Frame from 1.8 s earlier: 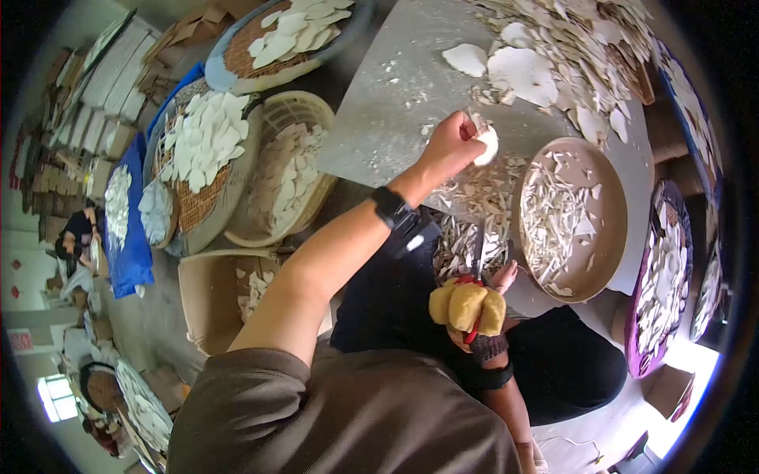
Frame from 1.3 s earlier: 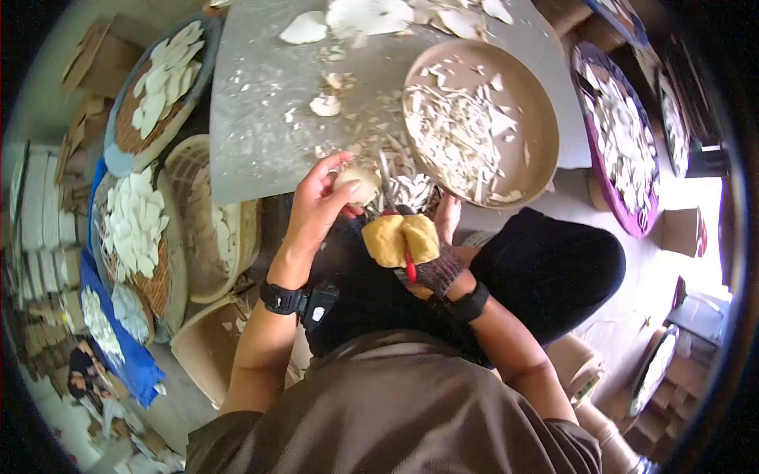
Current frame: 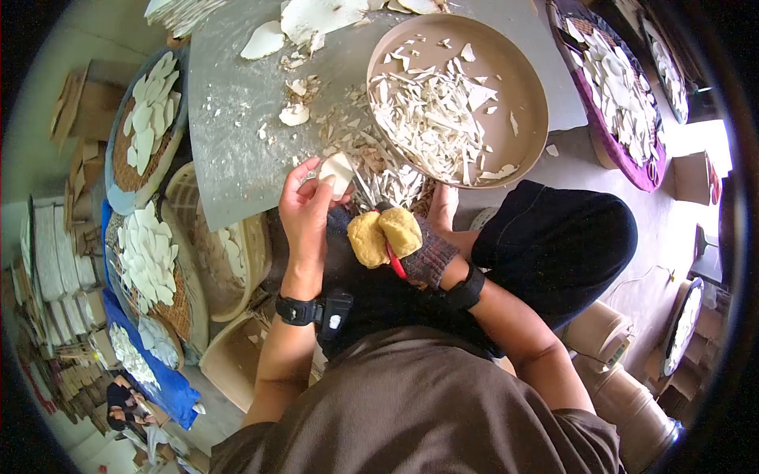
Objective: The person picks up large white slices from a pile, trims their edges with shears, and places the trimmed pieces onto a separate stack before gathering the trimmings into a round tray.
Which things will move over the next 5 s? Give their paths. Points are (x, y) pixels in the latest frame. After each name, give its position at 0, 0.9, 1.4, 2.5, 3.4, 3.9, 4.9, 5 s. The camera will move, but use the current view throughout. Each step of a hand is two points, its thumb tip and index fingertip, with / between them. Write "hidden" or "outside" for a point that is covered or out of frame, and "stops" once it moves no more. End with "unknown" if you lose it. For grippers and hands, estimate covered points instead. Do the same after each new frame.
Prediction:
shears with yellow padded red handles: (378, 219) (377, 226) (378, 230) (377, 242) (370, 282) (376, 265) (378, 253) (378, 252)
small round white slice: (336, 174) (338, 173) (330, 176) (273, 207) hidden hidden hidden hidden
small ragged white slice scrap: (294, 115) (294, 115) (294, 115) (294, 115) (295, 115) (293, 132) (315, 41) (276, 73)
left hand: (331, 180)/(321, 159) (329, 173)/(322, 157) (323, 174)/(311, 163) (262, 210)/(262, 200) (290, 126)/(289, 117) (283, 129)/(283, 118) (310, 42)/(306, 47) (288, 46)/(291, 50)
right hand: (394, 222)/(373, 219) (388, 226)/(372, 225) (402, 214)/(372, 224) (395, 238)/(370, 245) (369, 275)/(359, 278) (381, 270)/(368, 265) (384, 263)/(370, 252) (381, 266)/(367, 253)

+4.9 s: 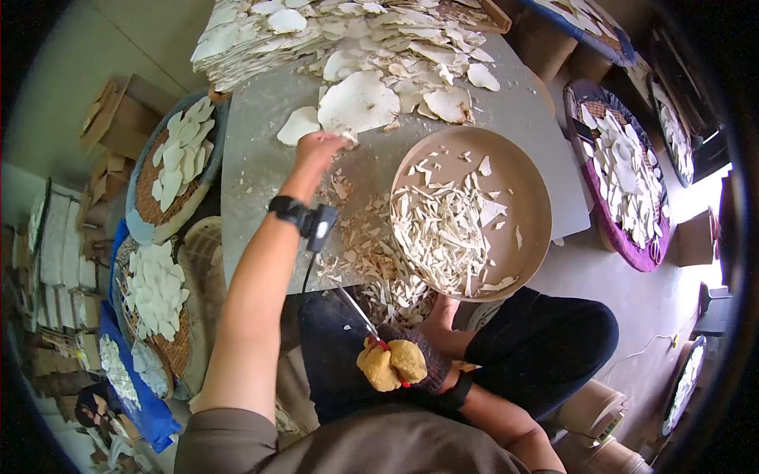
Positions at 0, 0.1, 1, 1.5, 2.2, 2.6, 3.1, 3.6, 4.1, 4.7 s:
shears with yellow padded red handles: (381, 348) (381, 349) (380, 349) (377, 355) (376, 360) (381, 357) (377, 357) (375, 366) (377, 361) (381, 357)
small ragged white slice scrap: (347, 139) (309, 168) hidden hidden hidden (284, 229) (244, 439) hidden hidden hidden
left hand: (343, 143)/(339, 145) (323, 147)/(325, 150) (351, 153)/(347, 146) (324, 181)/(328, 182) (333, 197)/(319, 193) (278, 245)/(279, 246) (208, 419)/(201, 417) outside unknown
right hand: (385, 358)/(374, 346) (382, 362)/(372, 348) (385, 356)/(372, 347) (381, 361)/(370, 353) (384, 370)/(369, 360) (388, 361)/(376, 354) (394, 353)/(370, 351) (382, 376)/(372, 367) (382, 372)/(374, 364) (383, 365)/(376, 358)

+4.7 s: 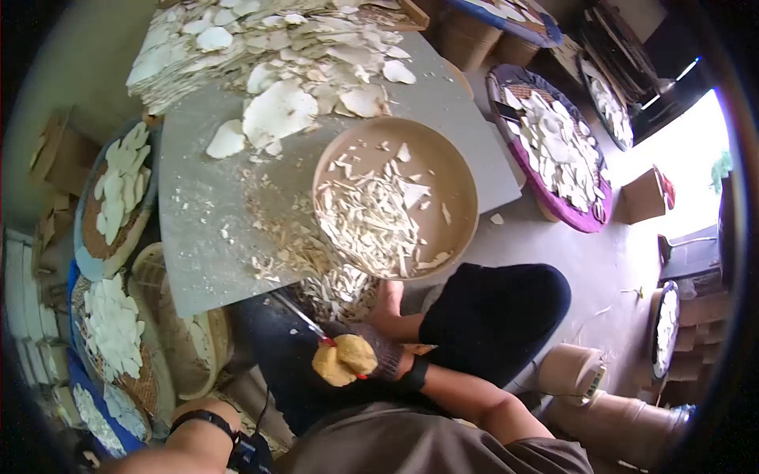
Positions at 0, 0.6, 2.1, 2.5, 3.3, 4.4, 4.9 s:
shears with yellow padded red handles: (331, 346) (344, 332) (339, 333) (340, 320) (327, 317) (328, 310) (334, 304)
brown-stained white slice: hidden hidden (317, 116) (270, 221) (298, 269) (299, 262) (292, 263)
right hand: (335, 353)/(327, 348) (354, 320)/(342, 323) (348, 319)/(334, 324) (353, 328)/(338, 324) (358, 312)/(331, 306) (360, 282)/(320, 295) (368, 275)/(335, 287)

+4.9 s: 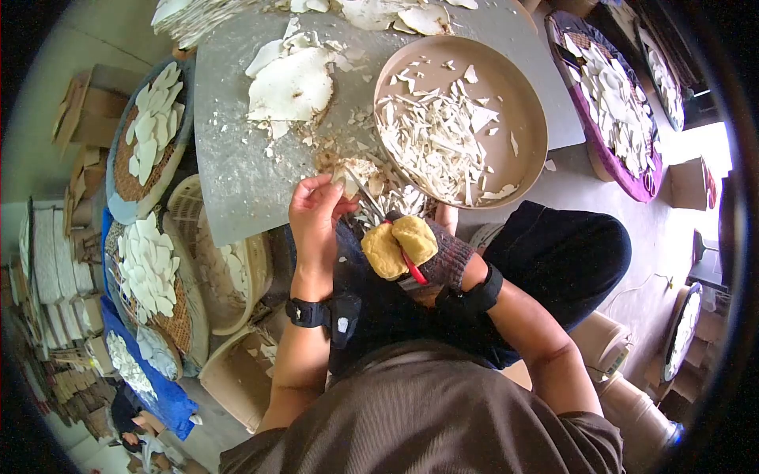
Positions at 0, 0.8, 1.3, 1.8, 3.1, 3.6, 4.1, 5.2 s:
shears with yellow padded red handles: (390, 230) (393, 222) (385, 235) (381, 249) (399, 240) (396, 243) (392, 245) (385, 256)
large white slice: (291, 85) (291, 85) (291, 85) (291, 85) (291, 85) (291, 85) (291, 85) (235, 100)
brown-stained white slice: (349, 180) (348, 179) (343, 177) (325, 204) hidden hidden hidden hidden
small angular white slice piece: (279, 128) (279, 128) (279, 128) (279, 128) (364, 190) (364, 197) hidden hidden
left hand: (337, 184)/(333, 174) (344, 176)/(341, 168) (340, 181)/(330, 171) (312, 206)/(309, 193) (355, 194)/(349, 181) (354, 195)/(353, 188) (195, 237)/(189, 221) (200, 126)/(211, 120)
right hand: (429, 201)/(392, 211) (438, 201)/(387, 203) (419, 225)/(385, 227) (386, 264)/(375, 257) (414, 237)/(394, 236) (413, 230)/(381, 239) (398, 252)/(384, 252) (387, 265)/(373, 256)

